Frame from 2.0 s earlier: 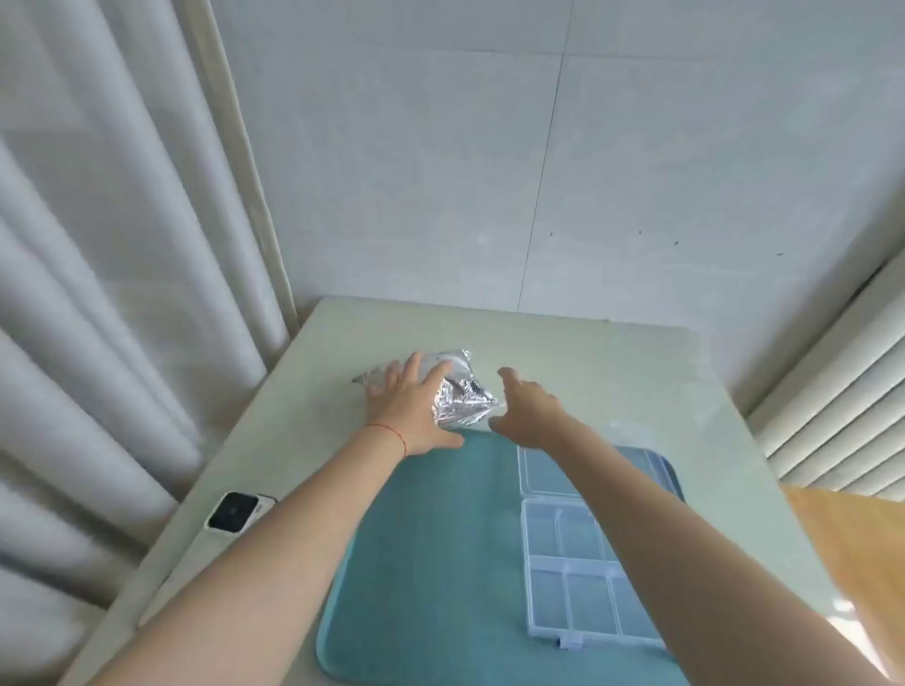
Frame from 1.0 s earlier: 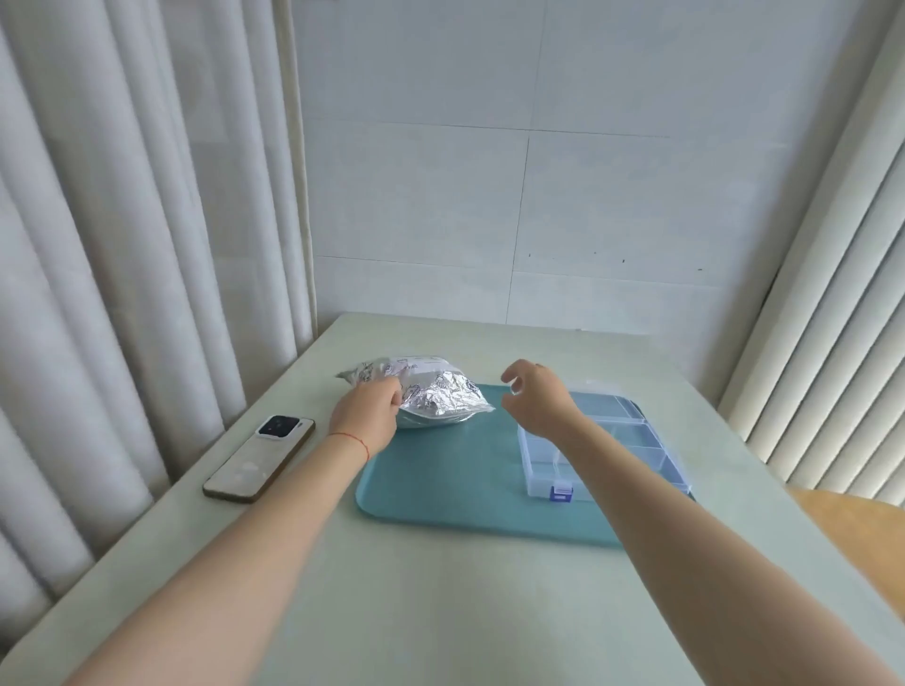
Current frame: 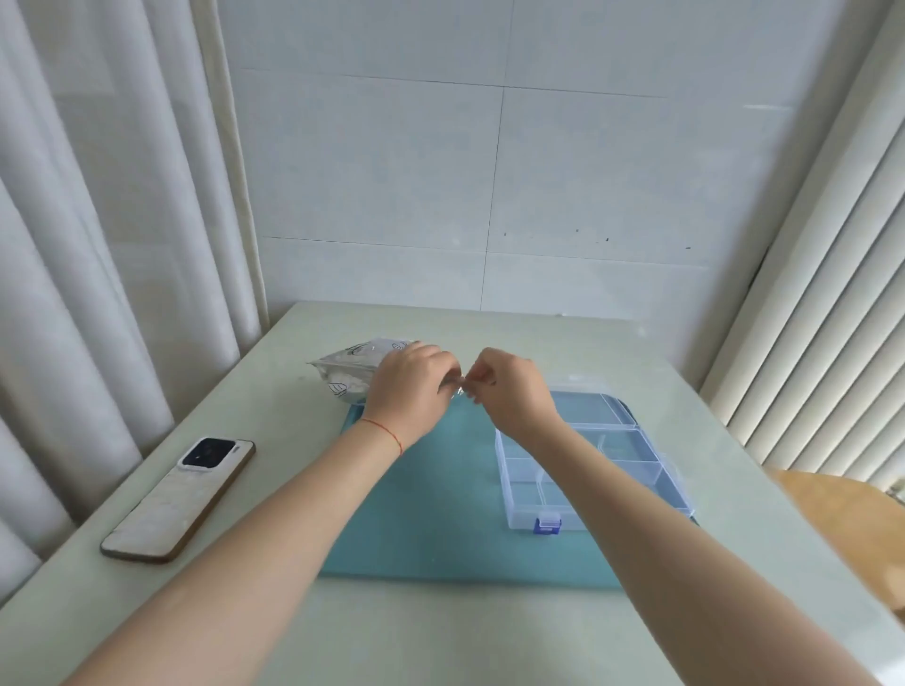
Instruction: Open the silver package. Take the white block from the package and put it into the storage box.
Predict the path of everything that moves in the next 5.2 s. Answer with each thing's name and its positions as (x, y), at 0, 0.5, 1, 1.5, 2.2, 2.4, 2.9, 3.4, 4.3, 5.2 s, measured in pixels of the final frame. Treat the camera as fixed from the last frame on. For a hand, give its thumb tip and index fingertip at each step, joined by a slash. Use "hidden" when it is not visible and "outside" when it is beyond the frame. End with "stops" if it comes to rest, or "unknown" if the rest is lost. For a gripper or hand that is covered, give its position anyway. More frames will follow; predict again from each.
silver foil package: (365, 368) (428, 367) (412, 340) (409, 353) (399, 350) (395, 350) (402, 350) (414, 345) stops
white block of thin pads: hidden hidden hidden hidden hidden hidden (410, 352) (436, 390) (449, 409) (448, 404)
left hand: (450, 383)/(449, 382) (340, 361)/(343, 364) (376, 349)/(374, 343) (370, 362)/(367, 353) (368, 354)/(366, 349) (369, 354)/(369, 350) (368, 343)/(374, 333) (438, 336)/(483, 382) (444, 351)/(490, 385) (431, 336)/(485, 383)
right hand: (469, 384)/(472, 385) (523, 366)/(520, 368) (466, 340)/(464, 332) (457, 359)/(460, 347) (420, 361)/(419, 336) (420, 355)/(419, 349) (430, 341)/(429, 338) (442, 371)/(439, 353) (434, 436)/(438, 379) (426, 426)/(437, 369)

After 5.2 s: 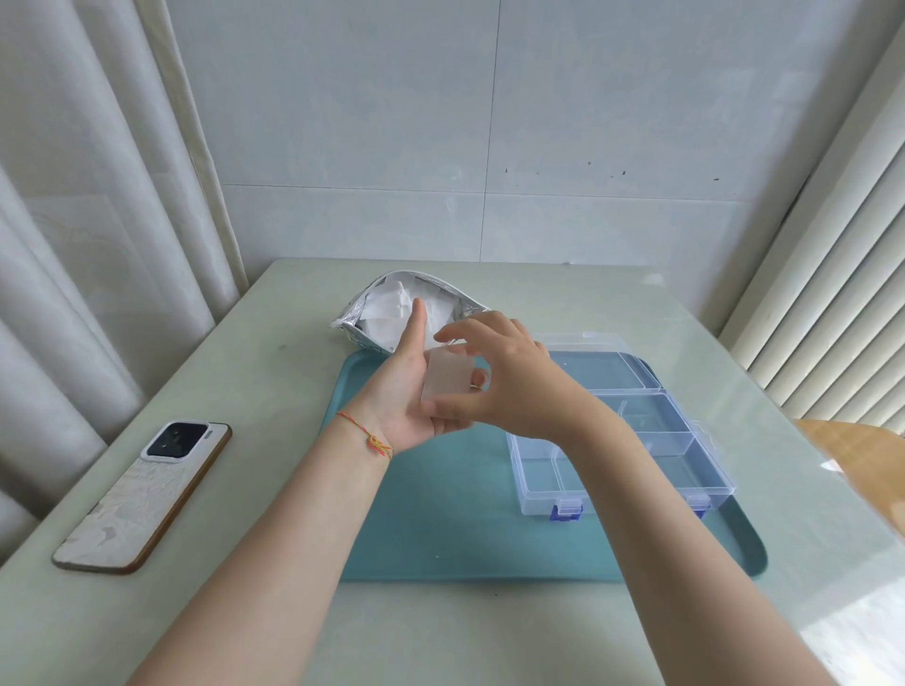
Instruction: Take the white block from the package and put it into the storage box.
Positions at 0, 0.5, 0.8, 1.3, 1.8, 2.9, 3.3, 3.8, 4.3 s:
white block of thin pads: (448, 378) (446, 380) (446, 382) (442, 381) (455, 399) (456, 363) (461, 348) (466, 348) (475, 346)
left hand: (425, 296)/(490, 350) (415, 296)/(489, 337) (402, 304)/(488, 335) (411, 301)/(491, 340) (442, 302)/(498, 376) (444, 362)/(464, 326) (445, 348)/(449, 307) (466, 351)/(461, 329) (461, 348)/(465, 322)
right hand: (423, 406)/(433, 336) (424, 415)/(420, 335) (425, 419)/(418, 357) (431, 418)/(441, 347) (460, 362)/(451, 360) (476, 337)/(485, 357) (483, 348)/(479, 359) (497, 336)/(499, 340) (503, 345)/(505, 331)

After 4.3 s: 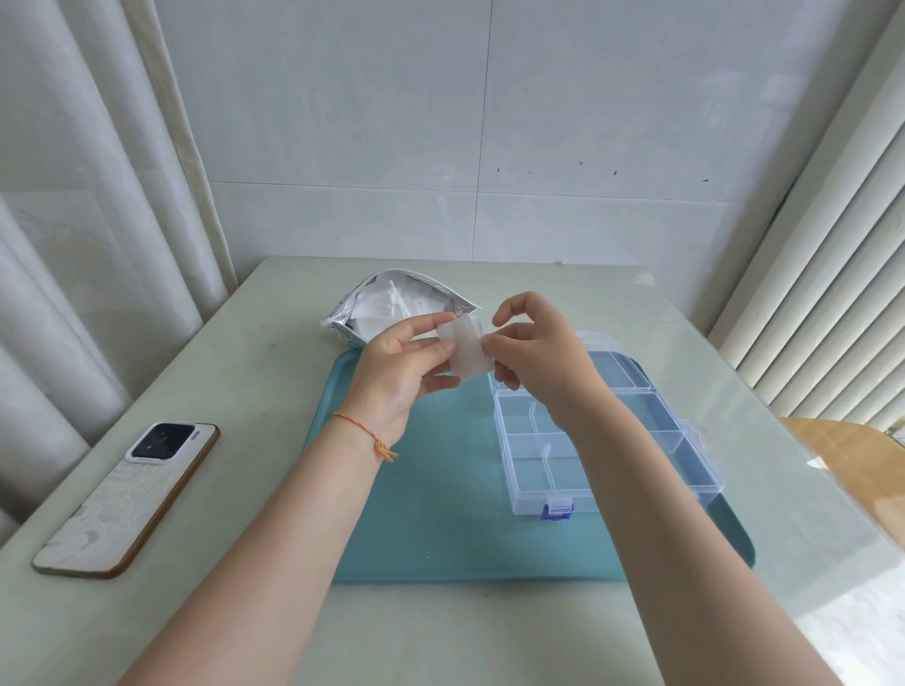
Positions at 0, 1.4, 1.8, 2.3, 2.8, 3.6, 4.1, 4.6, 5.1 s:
white block of thin pads: (465, 345) (461, 348) (464, 343) (463, 344) (437, 369) (460, 356) (536, 370) (512, 431) (515, 434)
left hand: (452, 347)/(456, 321) (448, 350)/(442, 325) (445, 343)/(450, 322) (447, 340)/(448, 315) (456, 339)/(484, 336) (504, 373)/(506, 357) (516, 379)/(510, 358) (505, 418)/(499, 387) (507, 415)/(501, 386)
right hand: (493, 344)/(495, 330) (521, 301)/(506, 292) (480, 332)/(479, 324) (475, 331)/(486, 321) (437, 389)/(453, 333) (454, 386)/(455, 335) (562, 355)/(557, 362) (533, 415)/(531, 422) (518, 402)/(519, 407)

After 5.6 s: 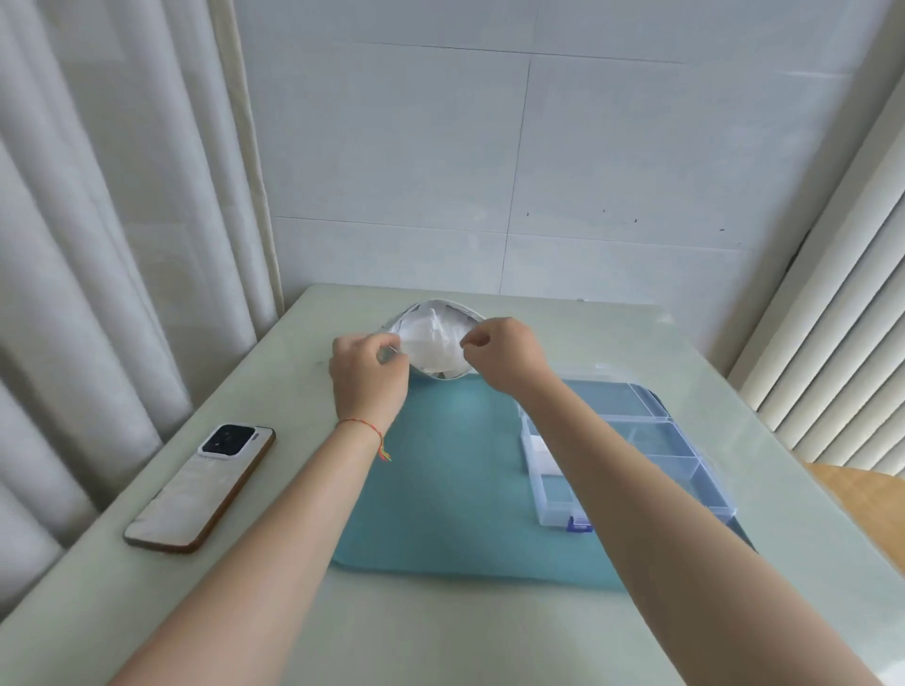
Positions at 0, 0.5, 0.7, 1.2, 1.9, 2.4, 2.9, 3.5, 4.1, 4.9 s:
silver foil package: (434, 338) (416, 339) (416, 338) (425, 338) (436, 331) stops
white block of thin pads: hidden hidden (410, 335) (421, 333) (497, 368) (520, 354) (499, 370) (501, 369) (501, 365) (495, 374)
left hand: (391, 356)/(402, 342) (400, 359)/(403, 336) (398, 361)/(404, 339) (392, 355)/(393, 333) (487, 348)/(489, 357) (465, 357)/(475, 362) (482, 356)/(509, 350) (486, 357)/(507, 357) (471, 358)/(485, 355) (484, 361)/(498, 361)
right hand: (480, 347)/(466, 350) (420, 330)/(427, 329) (423, 339)/(430, 327) (443, 314)/(442, 313) (507, 366)/(523, 371) (534, 355)/(525, 351) (511, 370)/(513, 363) (515, 366)/(520, 359) (519, 363)/(522, 365) (509, 371)/(512, 374)

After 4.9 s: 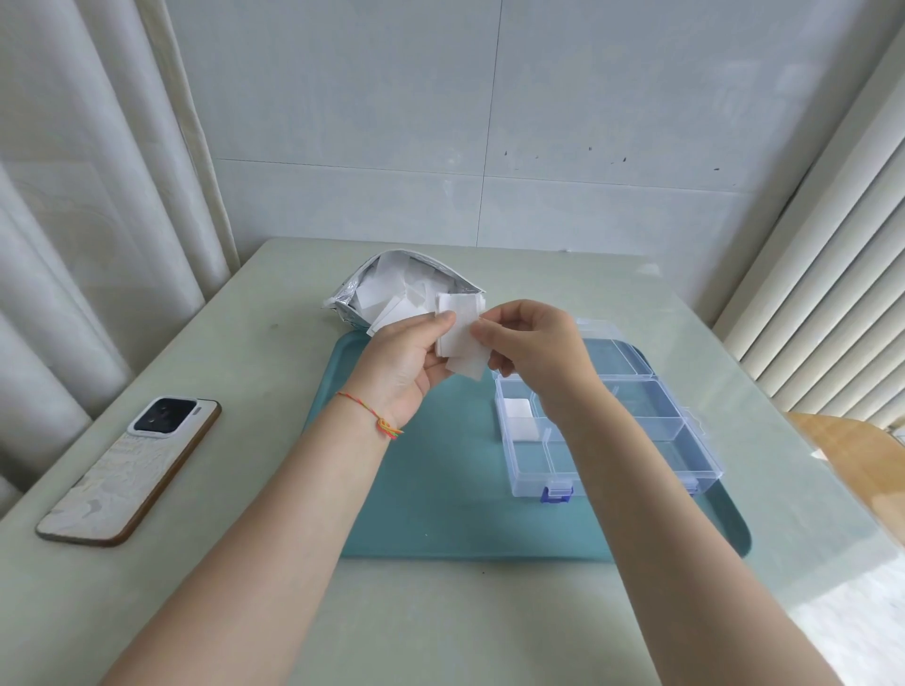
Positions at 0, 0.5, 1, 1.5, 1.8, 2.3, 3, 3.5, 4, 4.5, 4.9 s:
white block of thin pads: (462, 334) (468, 352) (468, 346) (493, 331) (532, 375) (518, 415) stops
white block of thin pads: (394, 314) (394, 314) (394, 314) (394, 314) (394, 314) (394, 314) (394, 314) (411, 332) (424, 329) (412, 344) (348, 338)
left hand: (450, 319)/(467, 319) (459, 342)/(480, 345) (463, 349)/(479, 347) (485, 333)/(486, 327) (502, 381)/(498, 373) (497, 390)/(514, 392) (465, 332)/(473, 338) (381, 321)/(383, 325) (405, 343)/(412, 344) (422, 336)/(441, 333) (352, 328)/(371, 320)
right hand: (479, 330)/(483, 333) (486, 330)/(489, 330) (453, 363)/(468, 310) (500, 326)/(502, 327) (541, 370)/(545, 367) (515, 406)/(526, 402) (514, 334)/(508, 345) (431, 332)/(441, 314) (439, 338)/(431, 343) (428, 323)/(441, 343) (419, 303)/(410, 300)

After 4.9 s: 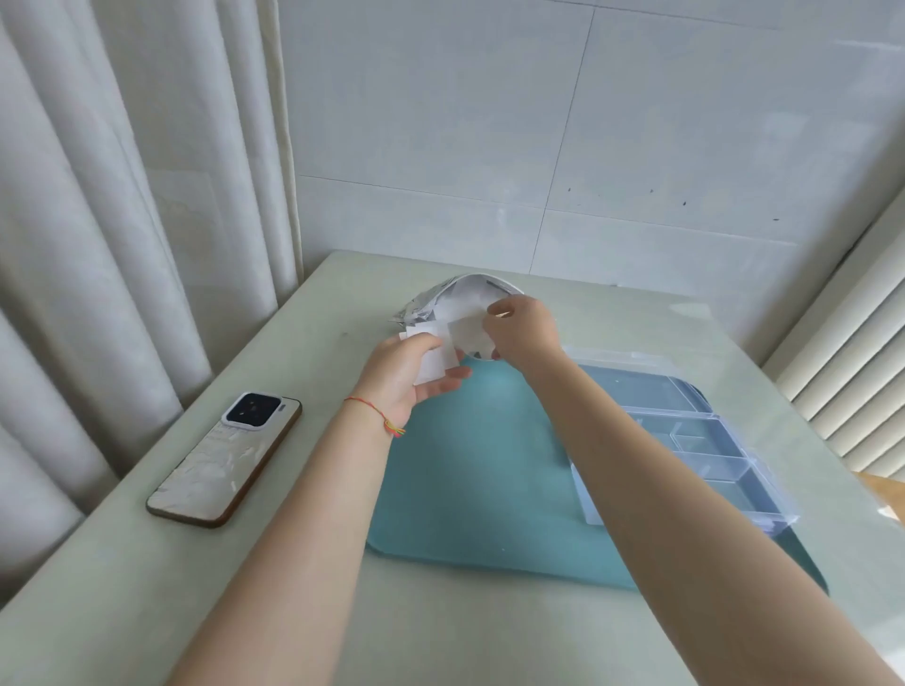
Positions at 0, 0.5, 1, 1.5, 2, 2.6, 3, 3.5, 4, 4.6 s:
white block of thin pads: (431, 352) (427, 359) (440, 363) (452, 369) (493, 370) (528, 390) (528, 379) (535, 388) (514, 387) (510, 404)
left hand: (436, 343)/(453, 338) (433, 352)/(446, 346) (439, 344)/(457, 350) (443, 357)/(452, 358) (476, 337)/(501, 342) (526, 354)/(544, 372) (516, 363)/(533, 372) (531, 368)/(559, 375) (529, 371)/(549, 359) (529, 379)/(549, 370)
right hand: (497, 325)/(486, 321) (452, 303)/(466, 323) (493, 310)/(492, 307) (526, 339)/(508, 335) (508, 368)/(507, 359) (540, 376)/(540, 366) (550, 368)/(548, 361) (535, 358)/(552, 354) (492, 425)/(503, 351) (495, 436)/(501, 352)

